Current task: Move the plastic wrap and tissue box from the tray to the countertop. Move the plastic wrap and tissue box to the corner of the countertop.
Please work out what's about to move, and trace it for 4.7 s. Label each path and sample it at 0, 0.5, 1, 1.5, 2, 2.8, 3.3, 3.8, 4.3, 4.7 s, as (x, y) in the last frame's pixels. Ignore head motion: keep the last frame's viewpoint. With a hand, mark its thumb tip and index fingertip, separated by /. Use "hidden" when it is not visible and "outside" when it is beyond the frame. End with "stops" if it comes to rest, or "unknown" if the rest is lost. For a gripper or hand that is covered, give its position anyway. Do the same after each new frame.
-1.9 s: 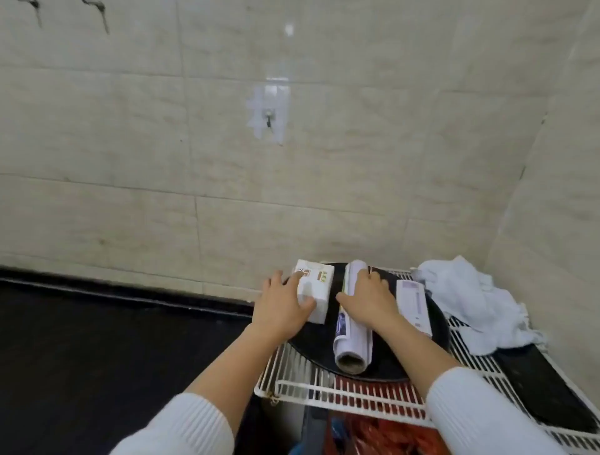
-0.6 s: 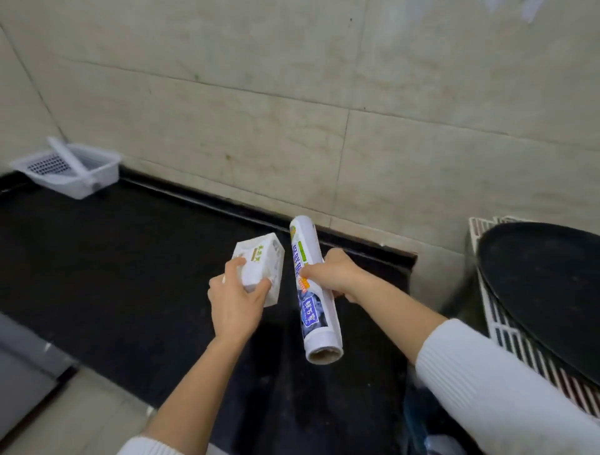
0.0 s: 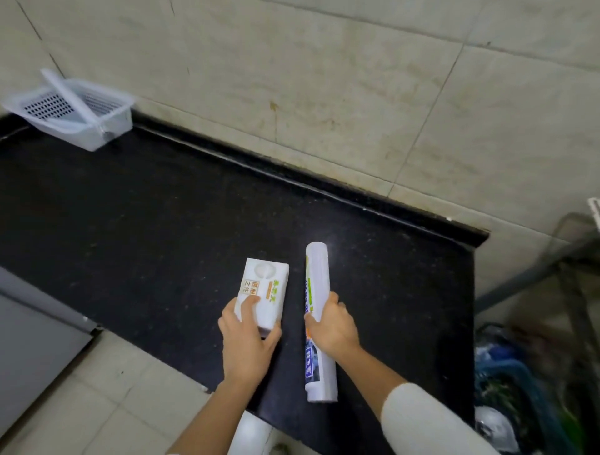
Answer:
neat white tissue pack: (262, 294) (263, 293) (263, 293) (263, 293) (263, 293) (263, 293) (263, 293) (266, 290) (197, 263) (21, 243)
thick plastic wrap roll: (320, 322) (325, 314) (325, 314) (325, 314) (325, 314) (325, 314) (325, 314) (317, 320) (242, 285) (68, 250)
printed plastic wrap sleeve: (318, 333) (323, 322) (323, 322) (323, 322) (323, 322) (323, 322) (323, 322) (315, 325) (240, 290) (64, 255)
purple and white carton: outside outside outside outside outside (367, 305) (358, 311) (366, 323) stops
left hand: (279, 324)/(256, 298) (331, 259)/(326, 245) outside outside outside (233, 295)/(233, 278) (219, 325)/(217, 310) (283, 312)/(244, 270) (203, 273)/(172, 236) (21, 251)/outside
right hand: (308, 311)/(328, 301) (378, 264)/(399, 255) outside outside outside (352, 302)/(376, 282) (340, 309)/(359, 292) (299, 316)/(333, 297) (234, 280)/(250, 274) (75, 248)/(102, 241)

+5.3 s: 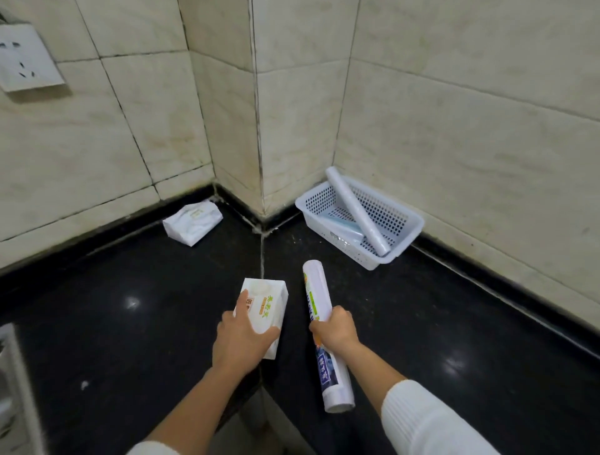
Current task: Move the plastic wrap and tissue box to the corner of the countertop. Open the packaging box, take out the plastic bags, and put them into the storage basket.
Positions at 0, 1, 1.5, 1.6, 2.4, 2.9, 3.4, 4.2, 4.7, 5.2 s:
neat white tissue pack: (264, 312) (226, 230) (218, 234) stops
thick plastic wrap roll: (326, 336) (283, 269) (310, 285) stops
printed plastic wrap sleeve: (325, 342) (285, 275) (309, 292) stops
purple and white carton: outside outside outside outside outside outside outside outside (330, 321) (328, 255)
left hand: (276, 326)/(243, 288) (223, 243)/(214, 218) (302, 279)/(301, 253) (336, 308)/(338, 280) outside outside outside outside (336, 319)/(321, 293) (335, 266)/(331, 226)
right hand: (312, 324)/(328, 316) (284, 281)/(308, 276) (334, 293)/(355, 295) (369, 322)/(392, 323) outside outside outside outside (340, 345)/(344, 303) (352, 241)/(350, 227)

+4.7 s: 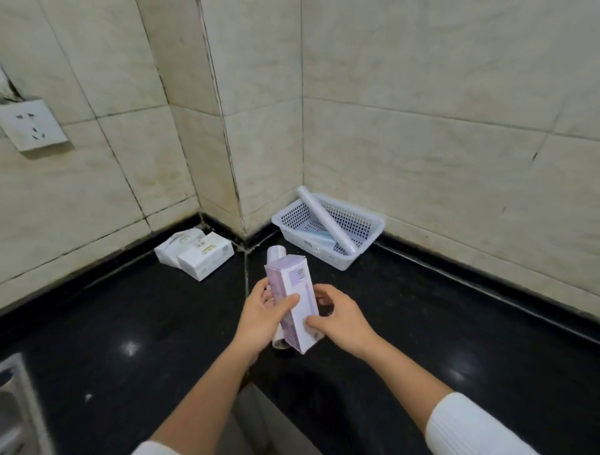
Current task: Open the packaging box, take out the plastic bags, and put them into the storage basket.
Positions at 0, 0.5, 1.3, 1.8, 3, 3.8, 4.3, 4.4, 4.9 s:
purple and white carton: (295, 302) (293, 250) (293, 263) (293, 255) (304, 249) (297, 242) (301, 248) (305, 250) (332, 282)
bundle of clear plastic bags: hidden hidden hidden hidden hidden (345, 241) (355, 265) (358, 266) (408, 241)
left hand: (298, 297)/(285, 279) (299, 259)/(293, 228) (294, 251)/(311, 235) (299, 252)/(307, 228) (307, 258)/(316, 227) (299, 248)/(312, 219) (303, 254)/(319, 226) (306, 255)/(324, 229) (334, 285)/(352, 259)
right hand: (305, 319)/(308, 287) (309, 237)/(308, 226) (328, 224)/(327, 208) (315, 237)/(310, 225) (323, 249)/(337, 249) (334, 243)/(340, 235) (344, 267)/(349, 265) (345, 268)/(351, 265) (401, 250)/(405, 250)

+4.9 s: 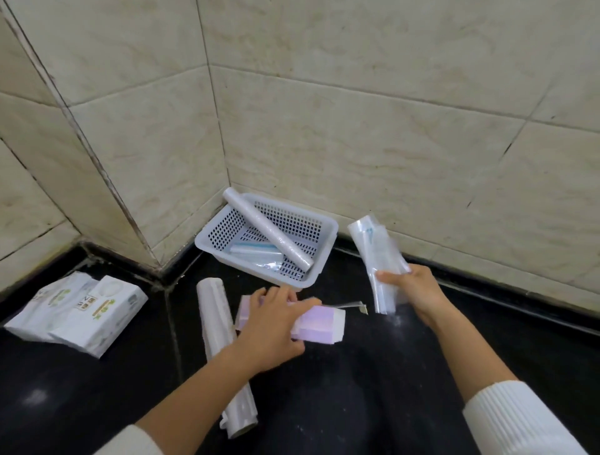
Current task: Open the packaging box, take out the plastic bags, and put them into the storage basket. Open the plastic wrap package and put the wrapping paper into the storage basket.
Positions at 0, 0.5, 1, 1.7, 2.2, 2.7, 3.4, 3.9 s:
thick plastic wrap roll: (221, 342) (221, 342) (221, 342) (227, 347) (229, 354) (240, 346) (257, 225) (255, 225)
printed plastic wrap sleeve: (221, 345) (221, 345) (221, 345) (228, 352) (229, 357) (220, 358) (203, 347) (206, 320)
purple and white carton: (292, 321) (352, 370) (342, 355) stops
bundle of clear plastic bags: (380, 263) (347, 260) (262, 255) (270, 264) stops
left hand: (301, 341)/(317, 298) (334, 352)/(341, 315) (254, 283)/(248, 253) (221, 299)/(207, 273) (214, 367)/(207, 352) (210, 380)/(221, 377) (209, 283)/(190, 264) (236, 264)/(229, 240)
right hand: (374, 276)/(377, 272) (345, 271)/(349, 268) (282, 265)/(282, 254) (280, 258)/(279, 255) (228, 358)/(238, 352) (224, 362)/(244, 332) (251, 237)/(258, 228) (262, 245)/(265, 227)

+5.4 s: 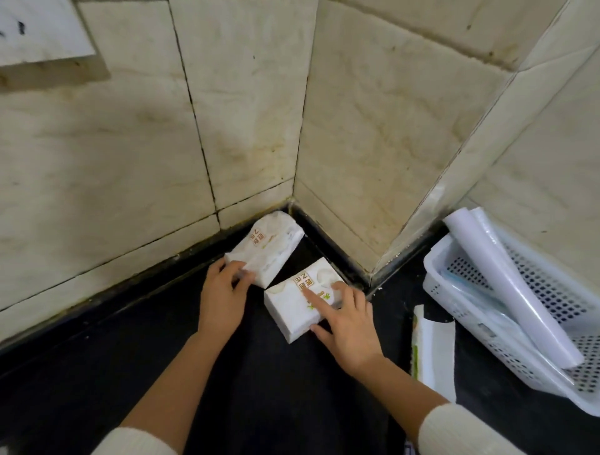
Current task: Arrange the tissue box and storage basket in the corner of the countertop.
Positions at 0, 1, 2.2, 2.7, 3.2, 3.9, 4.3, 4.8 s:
neat white tissue pack: (304, 298) (289, 250) stops
crumpled white tissue pack: (265, 248) (275, 215) stops
thick plastic wrap roll: (514, 289) (514, 289) (505, 286) (532, 254) (520, 251) (519, 253) (511, 260) (521, 261)
thin plastic wrap roll: (499, 249) (499, 249) (499, 249) (499, 249) (497, 263) (491, 256) (475, 255) (505, 274)
left hand: (249, 274)/(245, 264) (261, 239)/(260, 208) (491, 262)/(487, 279) (467, 273)/(459, 263) (474, 281)/(465, 271) (475, 283)/(467, 273) (474, 286)/(468, 275) (465, 292)/(468, 270)
right hand: (312, 323)/(306, 286) (314, 252)/(318, 242) (531, 293)/(530, 298) (557, 302)/(562, 287) (527, 290)/(543, 271) (502, 288)/(541, 254) (493, 287)/(501, 266) (518, 351)/(515, 325)

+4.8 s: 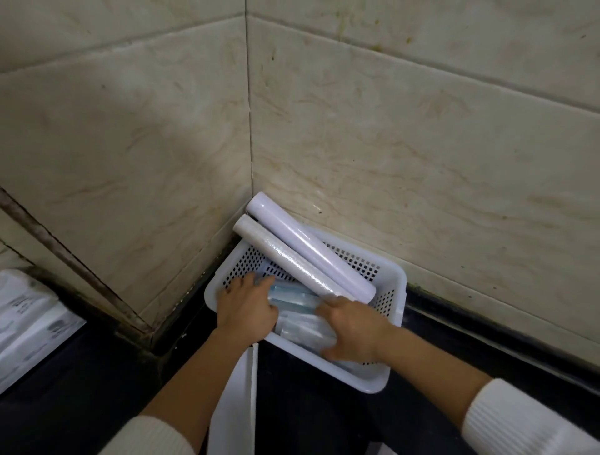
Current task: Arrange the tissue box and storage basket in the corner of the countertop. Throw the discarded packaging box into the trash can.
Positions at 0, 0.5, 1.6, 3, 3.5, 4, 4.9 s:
printed plastic wrap sleeve: (235, 403) (235, 403) (235, 403) outside (242, 436) outside hidden
purple and white carton: (380, 449) hidden hidden outside outside outside hidden
bundle of clear plastic bags: (306, 330) (302, 326) (273, 307) (290, 314) (290, 314) (290, 314) hidden
folded zip bags with blue strip: (294, 298) (300, 303) (267, 293) (339, 354) (339, 354) (339, 354) hidden
left hand: (271, 302)/(274, 274) (271, 306)/(296, 278) (250, 298)/(257, 272) outside/(246, 417) outside outside unknown
right hand: (318, 351)/(319, 319) (326, 338)/(326, 334) (265, 319)/(277, 295) (386, 448)/(387, 442) outside/(397, 454) outside unknown

